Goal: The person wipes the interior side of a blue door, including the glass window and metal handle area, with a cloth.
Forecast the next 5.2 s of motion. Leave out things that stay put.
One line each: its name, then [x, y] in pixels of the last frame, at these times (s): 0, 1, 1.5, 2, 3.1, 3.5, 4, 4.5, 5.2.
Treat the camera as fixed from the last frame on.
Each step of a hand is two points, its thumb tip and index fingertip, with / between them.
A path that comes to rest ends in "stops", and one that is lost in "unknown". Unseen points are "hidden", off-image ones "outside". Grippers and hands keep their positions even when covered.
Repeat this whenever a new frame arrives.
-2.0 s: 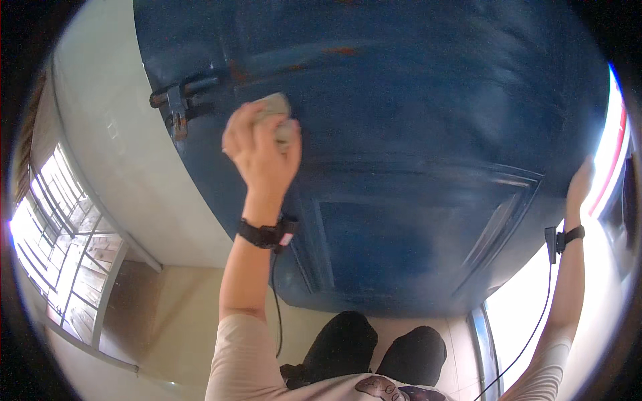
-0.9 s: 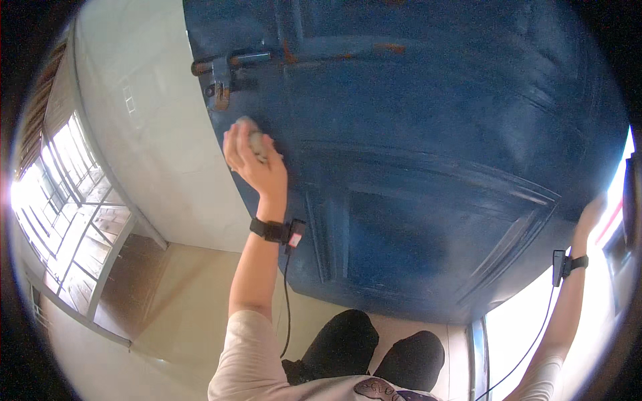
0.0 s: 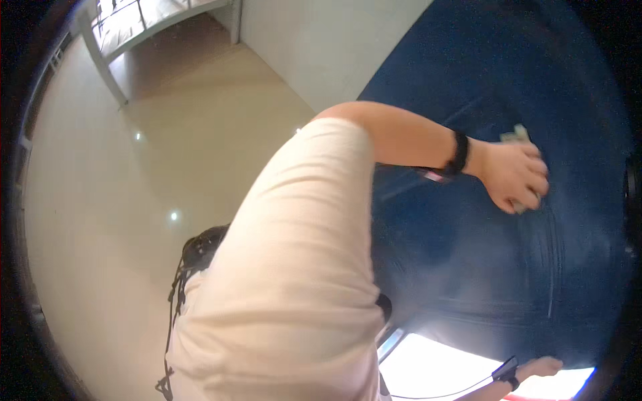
grey-green cloth: [521, 160] [513, 97] [515, 104] [482, 63] [468, 59] [486, 98] [511, 137] [524, 126] [537, 188]
left hand: [521, 211]/[529, 203] [509, 105]/[534, 102] [509, 114]/[534, 113] [481, 74]/[501, 63] [474, 64]/[478, 39] [492, 99]/[508, 90] [518, 139]/[535, 134] [527, 128]/[548, 123] [541, 186]/[561, 184]

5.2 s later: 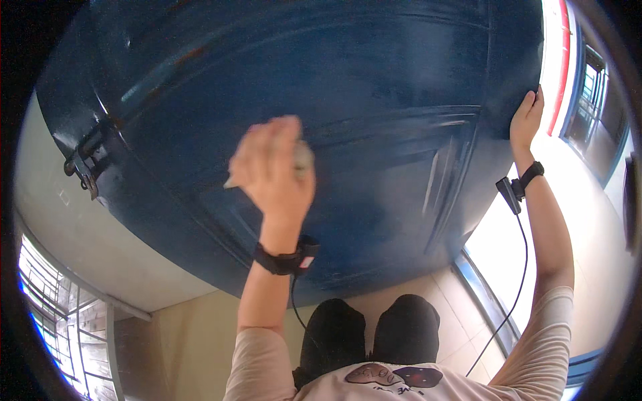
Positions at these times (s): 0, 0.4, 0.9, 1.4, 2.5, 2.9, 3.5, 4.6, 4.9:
grey-green cloth: [294, 158] [239, 182] [336, 152] [348, 148] [314, 147] [420, 123] [466, 147] [483, 138] [469, 201]
left hand: [297, 146]/[292, 120] [247, 175]/[230, 158] [359, 145]/[371, 121] [380, 139]/[388, 115] [239, 188]/[290, 148] [276, 164]/[246, 138] [279, 168]/[250, 142] [260, 206]/[238, 185] [257, 209]/[236, 187]
right hand: [530, 93]/[539, 86] [531, 94]/[539, 88] [529, 91]/[537, 86] [529, 93]/[535, 89] [306, 177]/[310, 141] [417, 137]/[423, 119] [461, 159]/[465, 143] [470, 139]/[491, 125] [462, 205]/[464, 200]

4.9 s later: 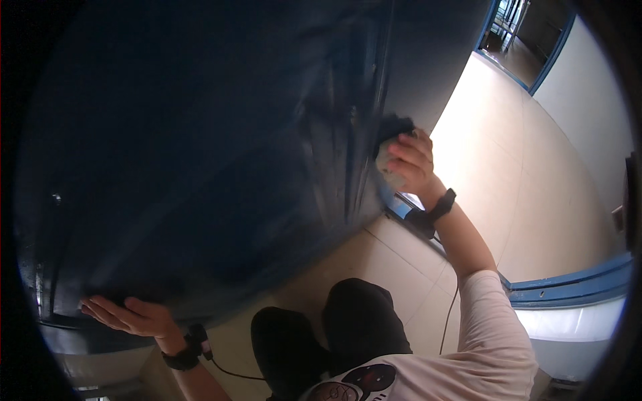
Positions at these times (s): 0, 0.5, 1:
grey-green cloth: [393, 160] [412, 121] [429, 123]
right hand: [384, 166]/[387, 162] [382, 134]/[415, 114] [413, 134]/[431, 119]

